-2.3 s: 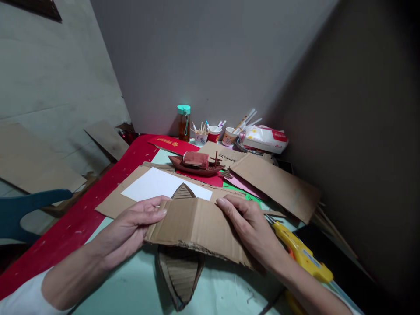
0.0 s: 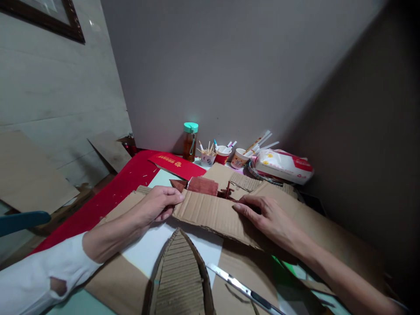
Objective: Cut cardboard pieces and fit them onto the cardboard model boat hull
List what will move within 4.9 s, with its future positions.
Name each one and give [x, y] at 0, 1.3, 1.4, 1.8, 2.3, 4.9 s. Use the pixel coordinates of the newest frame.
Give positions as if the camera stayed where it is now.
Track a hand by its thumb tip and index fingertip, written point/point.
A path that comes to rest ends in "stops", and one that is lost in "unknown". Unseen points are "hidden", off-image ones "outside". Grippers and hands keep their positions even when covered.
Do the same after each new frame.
rectangular cardboard strip: [220, 219] [231, 262] [205, 273] [191, 264] [189, 263] hidden
slim silver craft knife: [246, 290] [246, 290] [246, 290] hidden hidden [252, 296]
left hand: [188, 195]/[178, 206] [191, 179]/[183, 184] [192, 183]/[187, 183] [196, 190]/[195, 182] [195, 195]/[192, 183] [144, 310]/[147, 218]
right hand: [234, 202]/[237, 216] [232, 222]/[231, 221] [218, 244]/[218, 212] [207, 247]/[208, 212] [203, 246]/[206, 212] outside

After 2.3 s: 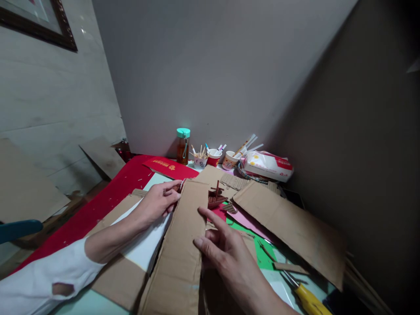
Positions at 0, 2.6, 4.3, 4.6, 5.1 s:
rectangular cardboard strip: [180, 249] [126, 273] outside outside [294, 221]
cardboard boat hull: [162, 281] [162, 281] [162, 281] [162, 281] [176, 286]
slim silver craft knife: hidden [238, 280] [286, 297] stops
left hand: [186, 193]/[185, 184] [144, 273]/[144, 210] outside/[174, 267] outside/[179, 280] [158, 262]/[158, 255]
right hand: [193, 236]/[197, 209] outside/[274, 314] unknown

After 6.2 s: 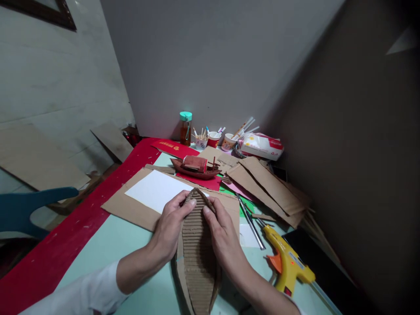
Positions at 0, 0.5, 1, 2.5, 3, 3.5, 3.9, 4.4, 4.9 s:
cardboard boat hull: [198, 249] [198, 250] [193, 251] [188, 222] [190, 230] [187, 219] [192, 222] [191, 225] [188, 229]
left hand: [199, 200]/[199, 198] [202, 199]/[202, 201] [200, 200]/[195, 206] [182, 190]/[176, 199] [181, 191]/[173, 200] [169, 185]/[165, 187] [172, 189]/[170, 181] [172, 192]/[170, 191] [170, 204]/[166, 205]
right hand: [206, 206]/[200, 201] [206, 208]/[200, 199] [200, 213]/[196, 205] [158, 285]/[170, 231] [209, 257]/[205, 226] [215, 242]/[223, 215] [222, 238]/[221, 217] [223, 242]/[218, 219] [225, 235]/[212, 224]

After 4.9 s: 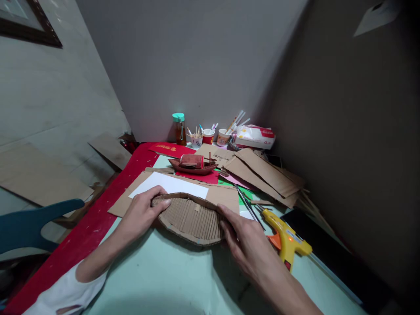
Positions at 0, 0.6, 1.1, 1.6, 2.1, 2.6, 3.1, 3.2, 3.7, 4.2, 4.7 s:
cardboard boat hull: [190, 220] [188, 229] [189, 230] [191, 226] [199, 232] [205, 234] [211, 233] [210, 232] [207, 226] [209, 228] [212, 226]
left hand: [171, 199]/[168, 201] [194, 232]/[201, 212] [198, 223]/[204, 204] [197, 227]/[201, 207] [210, 223]/[209, 203] [214, 225]/[214, 202] [214, 241]/[220, 209] [214, 242]/[221, 210] [196, 210]/[200, 208] [201, 211]/[207, 212] [206, 208]/[211, 212]
right hand: [224, 220]/[212, 213] [221, 193]/[216, 185] [198, 212]/[193, 214] [222, 183]/[220, 186] [215, 190]/[215, 197] [220, 190]/[221, 200] [217, 190]/[215, 197] [217, 191]/[215, 201] [228, 181]/[223, 186] [227, 183]/[222, 187] [225, 185]/[219, 188]

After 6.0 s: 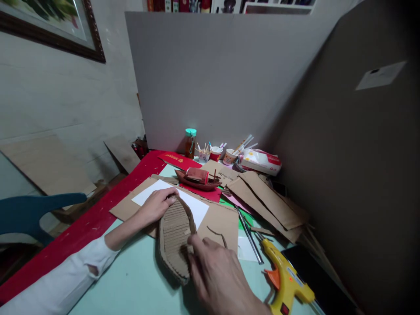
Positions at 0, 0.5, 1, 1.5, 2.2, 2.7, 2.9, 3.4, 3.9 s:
cardboard boat hull: [176, 238] [177, 235] [172, 235] [167, 233] [169, 239] stops
right hand: [196, 259]/[189, 255] [185, 259]/[186, 263] [178, 261]/[183, 262] [169, 263]/[176, 260] [176, 266]/[177, 266] [177, 269]/[178, 266] [177, 268]/[178, 267] [177, 266]/[179, 269] [201, 260]/[200, 258]

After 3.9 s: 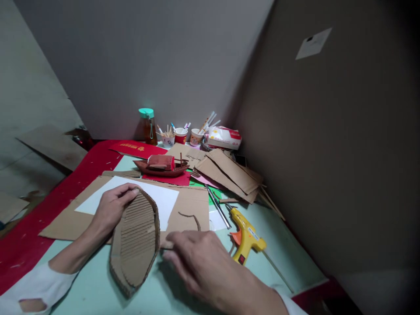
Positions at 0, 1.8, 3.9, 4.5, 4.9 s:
rectangular cardboard strip: [233, 171] [233, 171] [233, 171] [232, 161] [250, 166]
cardboard boat hull: [135, 240] [149, 219] [147, 232] [150, 221] [151, 230]
thin curved cardboard scrap: [194, 218] [177, 275] hidden hidden hidden
left hand: [141, 191]/[140, 192] [137, 186]/[137, 186] [147, 190]/[145, 193] [150, 188]/[151, 192] [147, 187]/[150, 187]
right hand: [171, 252]/[171, 249] outside/[147, 280] [207, 250]/[200, 244] [222, 160]/[225, 154] [245, 142]/[227, 152]

